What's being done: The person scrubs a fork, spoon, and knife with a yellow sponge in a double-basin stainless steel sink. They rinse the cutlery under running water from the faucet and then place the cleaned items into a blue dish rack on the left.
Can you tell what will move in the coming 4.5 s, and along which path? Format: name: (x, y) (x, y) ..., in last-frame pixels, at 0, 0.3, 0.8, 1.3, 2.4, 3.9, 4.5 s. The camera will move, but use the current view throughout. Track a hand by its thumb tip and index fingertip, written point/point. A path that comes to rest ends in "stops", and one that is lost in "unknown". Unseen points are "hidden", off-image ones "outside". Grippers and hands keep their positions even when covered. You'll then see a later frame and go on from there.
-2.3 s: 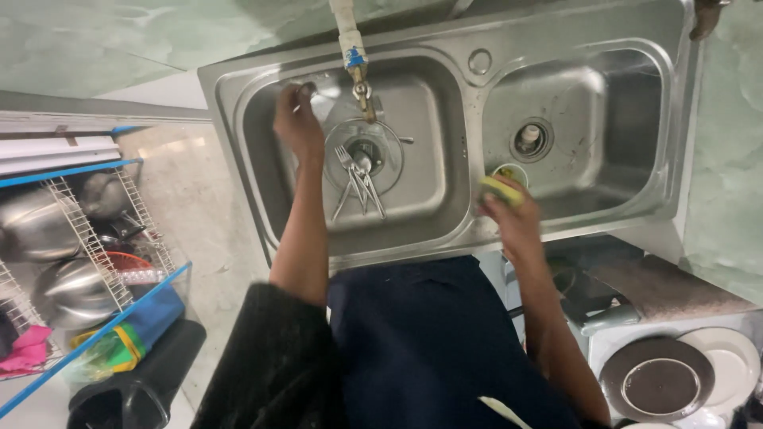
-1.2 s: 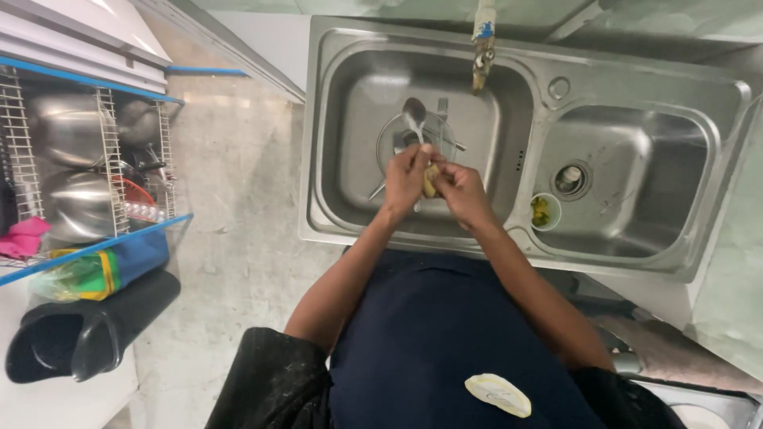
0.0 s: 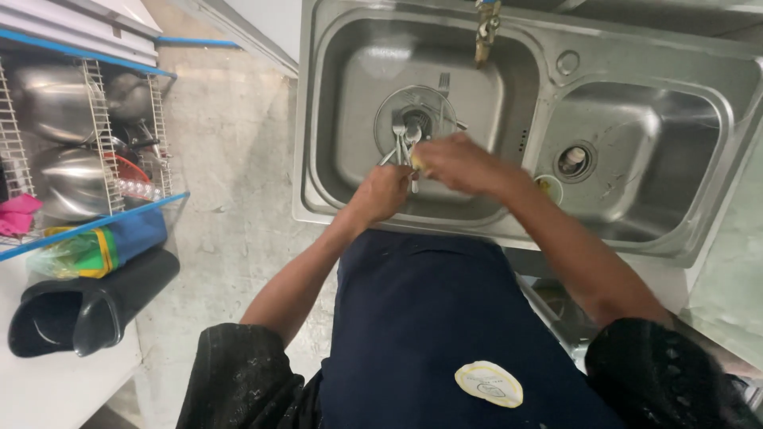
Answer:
yellow sponge: (417, 160) (434, 158) (470, 160) (469, 161) (479, 164) (421, 156) (475, 105)
metal spoon: (414, 173) (419, 170) (396, 146) hidden hidden hidden hidden
metal fork: (442, 98) (442, 98) (442, 98) hidden hidden (410, 147) (415, 154)
metal fork: (454, 123) (454, 123) (454, 123) (454, 123) hidden (394, 161) (384, 177)
left hand: (405, 177)/(416, 174) (398, 184)/(408, 185) (395, 163)/(401, 168) (402, 96)/(400, 87) (486, 80)/(487, 75) (406, 158)/(413, 167) (403, 170)/(407, 171)
right hand: (423, 169)/(410, 155) (442, 170)/(437, 168) (478, 148)/(470, 148) (476, 149)/(467, 146) (487, 159)/(482, 149) (429, 151)/(413, 147) (467, 97)/(470, 94)

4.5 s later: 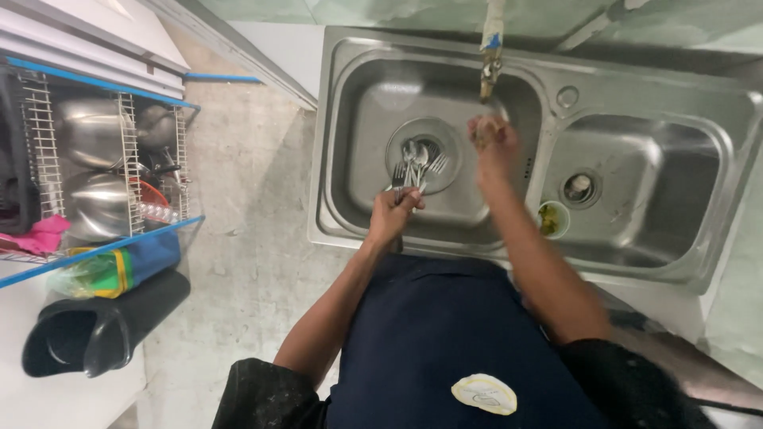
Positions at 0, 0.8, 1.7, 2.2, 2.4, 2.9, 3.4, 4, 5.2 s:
yellow sponge: (485, 131) (465, 121) (446, 161) (424, 176) (429, 191) (456, 195) (447, 169) (469, 146) (466, 146)
metal fork: (427, 176) (416, 174) (416, 176) (425, 194) (408, 161) (416, 178) hidden hidden hidden
metal fork: (397, 198) (388, 192) (403, 211) (390, 159) (384, 137) (397, 149) (413, 186) (419, 184) (425, 172)
left hand: (415, 192)/(419, 193) (405, 191)/(415, 190) (409, 183)/(416, 189) (415, 156)/(412, 153) (398, 130)/(399, 141) (407, 152)/(401, 145) (418, 176)/(430, 177) (422, 183)/(436, 181) (414, 186)/(422, 187)
right hand: (478, 124)/(481, 121) (489, 112)/(470, 107) (452, 158)/(450, 150) (420, 174)/(416, 167) (427, 193)/(423, 184) (452, 196)/(453, 183) (447, 172)/(446, 157) (477, 141)/(475, 139) (466, 151)/(461, 143)

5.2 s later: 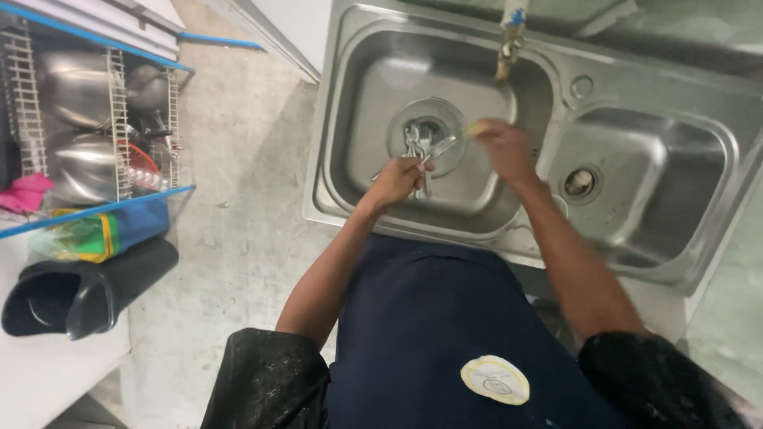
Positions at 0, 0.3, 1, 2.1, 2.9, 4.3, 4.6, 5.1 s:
yellow sponge: (479, 129) (435, 146) (454, 139) (460, 140) (457, 158) (562, 195) (556, 202) (556, 202)
bunch of metal cutlery: (416, 145) (416, 145) (416, 145) (416, 145) (416, 145) (413, 130) (425, 122) (439, 109)
metal fork: (434, 154) (422, 175) (452, 168) (433, 147) (437, 167) hidden hidden hidden
brass faucet handle: (510, 49) (510, 49) (510, 49) (510, 49) (510, 49) (510, 49) (510, 49) (489, 33)
left hand: (423, 166)/(431, 168) (432, 156)/(439, 170) (442, 139)/(441, 132) (429, 155)/(437, 153) (418, 177)/(428, 174) (410, 147)/(403, 140) (432, 137)/(427, 141) (445, 118)/(444, 131)
right hand: (479, 134)/(475, 125) (438, 154)/(434, 153) (441, 147)/(442, 130) (467, 139)/(460, 127) (461, 162)/(457, 157) (567, 190)/(580, 178) (516, 102)/(547, 65) (480, 49)/(490, 30)

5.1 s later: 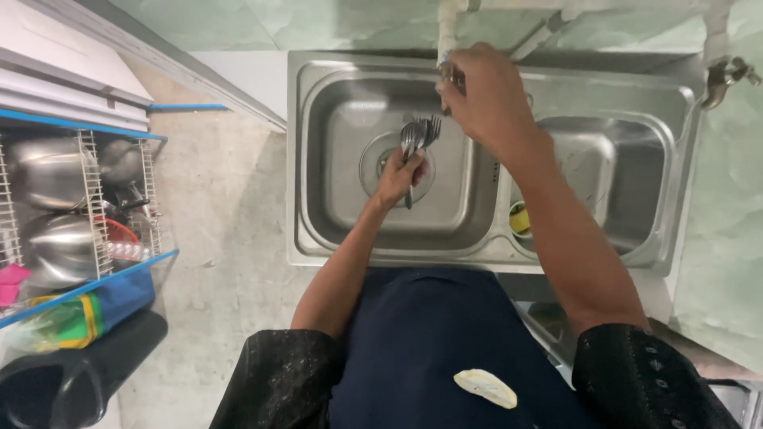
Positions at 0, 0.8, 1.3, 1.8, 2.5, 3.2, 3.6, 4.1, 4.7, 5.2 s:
brass faucet handle: (449, 74) (458, 73) (454, 65) (482, 55) stops
left hand: (420, 152)/(421, 164) (418, 154)/(420, 161) (421, 153)/(421, 164) (423, 147)/(427, 154) (419, 148)/(422, 161) (419, 143)/(425, 150) (424, 141)/(428, 153) (422, 142)/(429, 153) (422, 142)/(431, 149) (420, 144)/(425, 153)
right hand: (444, 88)/(449, 72) (442, 98)/(433, 72) (452, 92)/(432, 77) (435, 122)/(432, 127) (429, 101)/(421, 103) (426, 113)/(417, 125) (450, 116)/(458, 102) (428, 131)/(432, 122) (431, 122)/(429, 117) (431, 107)/(424, 111)

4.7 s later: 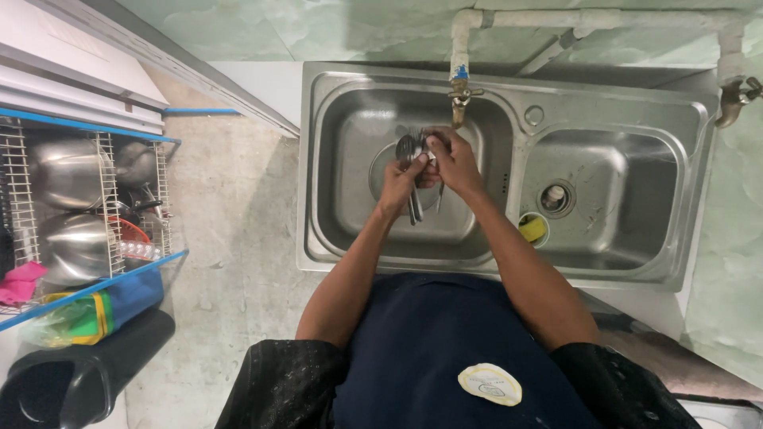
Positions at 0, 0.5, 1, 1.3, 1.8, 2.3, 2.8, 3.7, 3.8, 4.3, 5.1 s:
right hand: (429, 140)/(429, 134) (431, 125)/(424, 128) (434, 127)/(433, 133) (445, 128)/(441, 126) (444, 122)/(446, 111) (435, 125)/(429, 127) (438, 123)/(434, 135) (435, 129)/(430, 134) (440, 125)/(431, 139) (425, 132)/(418, 134) (414, 147)/(422, 141)

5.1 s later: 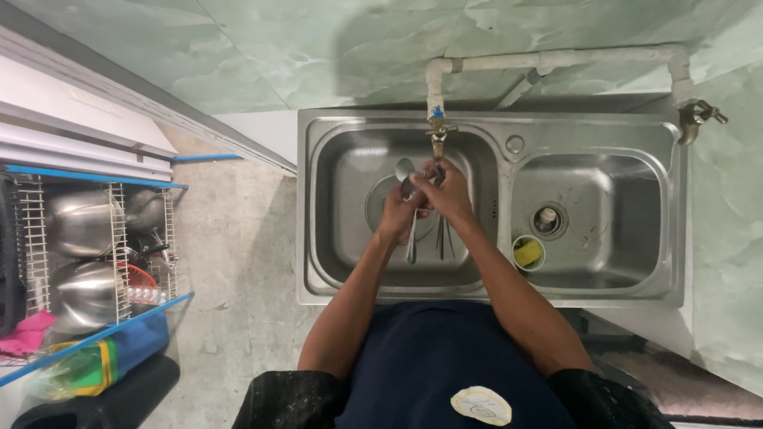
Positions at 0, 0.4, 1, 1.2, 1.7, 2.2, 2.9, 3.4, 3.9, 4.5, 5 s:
bunch of metal cutlery: (414, 200) (412, 199) (409, 200) (407, 197) (404, 199) (393, 188) (414, 129) (428, 116) (430, 107) (431, 114) (452, 115)
left hand: (423, 189)/(427, 185) (415, 184)/(423, 183) (409, 189)/(419, 188) (408, 186)/(417, 187) (410, 181)/(410, 181) (400, 174)/(404, 173) (420, 121)/(423, 135) (435, 106)/(437, 114) (442, 108)/(443, 108) (436, 112)/(437, 109) (443, 113)/(444, 90)
right hand: (418, 175)/(427, 169) (425, 165)/(423, 164) (421, 162)/(415, 160) (418, 161)/(414, 160) (412, 163)/(410, 163) (405, 163)/(402, 154) (434, 106)/(426, 107) (452, 87)/(454, 85) (444, 97)/(445, 85) (445, 99)/(444, 93) (469, 95)/(467, 93)

